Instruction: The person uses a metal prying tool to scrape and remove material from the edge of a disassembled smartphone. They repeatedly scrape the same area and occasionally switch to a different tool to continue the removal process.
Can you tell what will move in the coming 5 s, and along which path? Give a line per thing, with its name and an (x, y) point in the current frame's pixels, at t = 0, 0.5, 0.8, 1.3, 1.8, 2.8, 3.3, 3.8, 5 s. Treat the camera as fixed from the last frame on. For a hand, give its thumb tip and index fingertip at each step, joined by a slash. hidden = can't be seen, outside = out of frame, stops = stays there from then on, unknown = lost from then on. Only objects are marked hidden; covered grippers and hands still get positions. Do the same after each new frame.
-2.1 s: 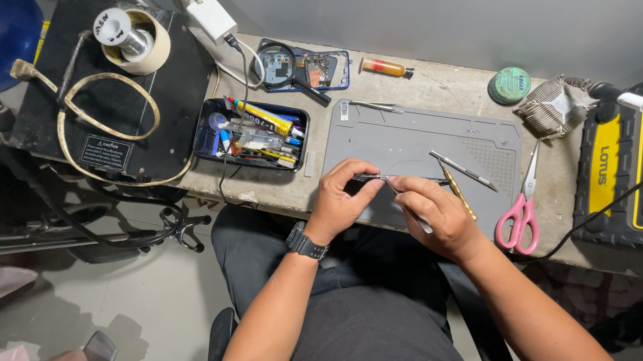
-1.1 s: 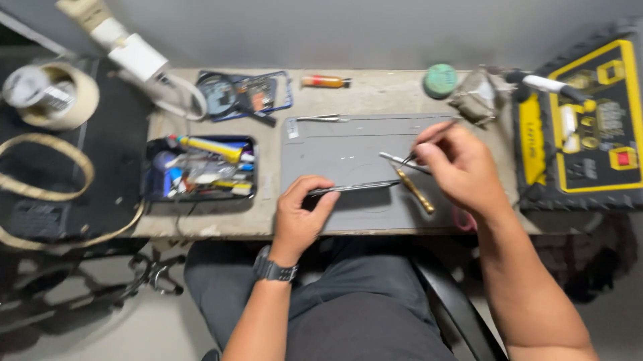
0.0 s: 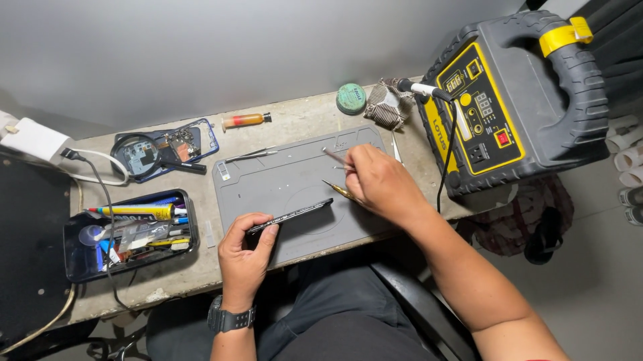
silver craft knife: (347, 163) (331, 178) (327, 192) (310, 207) (310, 207) (311, 231) (301, 209) (308, 260) (305, 259)
dark metal tweezers: hidden (334, 174) (324, 201) (314, 215) (314, 217) (303, 237) (295, 222) (292, 256) (297, 262)
right hand: (355, 173)/(354, 167) (321, 195)/(316, 185) (298, 218)/(304, 202) (287, 221)/(289, 216) (289, 220)/(290, 217) (284, 230)/(284, 233) (289, 226)/(283, 219) (286, 244)/(283, 244) (289, 263)/(281, 247)

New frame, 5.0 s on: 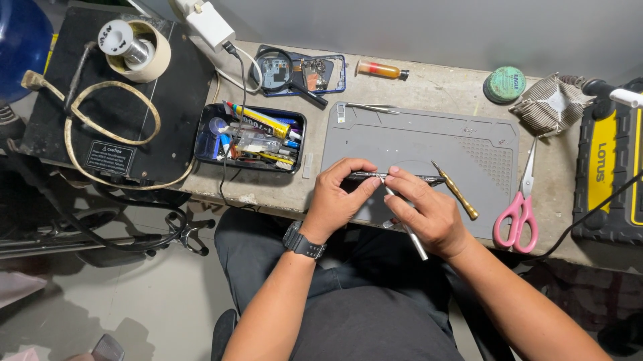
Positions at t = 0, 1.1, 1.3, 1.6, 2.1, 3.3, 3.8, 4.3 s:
silver craft knife: (405, 222) (417, 217) (423, 212) (459, 182) (455, 129) (447, 134) stops
dark metal tweezers: (396, 221) (403, 216) (408, 213) (449, 188) (447, 134) (439, 139) stops
left hand: (379, 178)/(374, 169) (378, 180)/(375, 171) (378, 181)/(375, 172) (379, 181)/(377, 172) (376, 193)/(374, 185) (377, 192)/(374, 183) (363, 173)/(369, 161) (366, 197)/(369, 189)
right hand: (389, 218)/(384, 200) (399, 197)/(390, 195) (395, 192)/(393, 192) (416, 177)/(423, 170) (423, 146)/(424, 135) (426, 150)/(424, 138) stops

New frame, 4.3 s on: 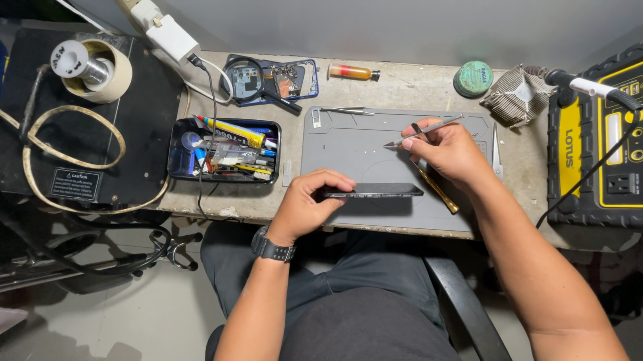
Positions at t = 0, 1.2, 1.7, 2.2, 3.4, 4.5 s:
disassembled black smartphone: (373, 191) (372, 189) (372, 189) (371, 197) (372, 173) (351, 162)
silver craft knife: (425, 131) (430, 132) (429, 133) (426, 133) (429, 119) (438, 113)
dark metal tweezers: (420, 136) (423, 137) (421, 139) (416, 141) (422, 130) (432, 124)
left hand: (348, 199)/(350, 192) (342, 197)/(335, 167) (340, 196)/(336, 171) (332, 209)/(340, 175) (333, 179)/(335, 165) (315, 169)/(314, 164)
right hand: (407, 146)/(404, 134) (410, 145)/(408, 140) (408, 147)/(406, 140) (404, 151)/(401, 143) (411, 142)/(409, 133) (417, 133)/(414, 125)

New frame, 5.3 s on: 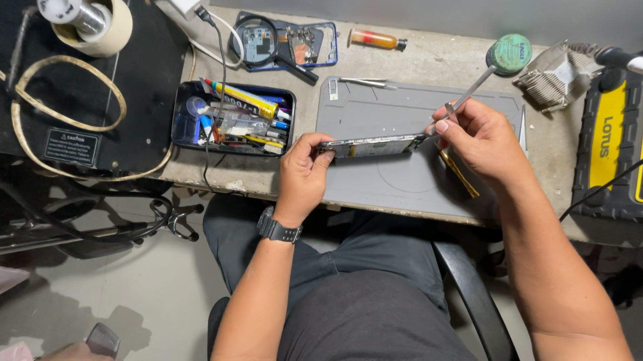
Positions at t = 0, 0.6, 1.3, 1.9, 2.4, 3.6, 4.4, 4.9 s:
disassembled black smartphone: (371, 146) (371, 145) (371, 149) (371, 147) (369, 153) (375, 169) (373, 165) (371, 163)
silver craft knife: (459, 104) (464, 104) (462, 98) (464, 95) (477, 93) (461, 119) (466, 132) (466, 132)
dark metal tweezers: (451, 115) (457, 114) (449, 113) (452, 111) (465, 113) (468, 134) (480, 124) (488, 90)
left hand: (331, 150)/(332, 143) (329, 150)/(332, 143) (332, 153)/(334, 149) (331, 150)/(333, 148) (329, 150)/(330, 153) (329, 163)/(336, 162) (326, 164)/(338, 157) (325, 162)/(338, 154)
right hand: (436, 125)/(435, 116) (439, 123)/(436, 112) (433, 122)/(430, 107) (432, 120)/(431, 104) (446, 121)/(443, 107) (470, 146)/(475, 138) (474, 129)/(474, 122) (472, 103)/(478, 88)

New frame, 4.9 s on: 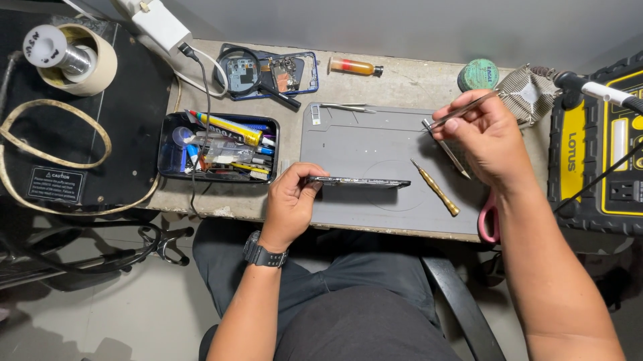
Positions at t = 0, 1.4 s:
dark metal tweezers: (464, 109) (436, 124)
right hand: (450, 122)/(455, 107) (422, 134)/(425, 124)

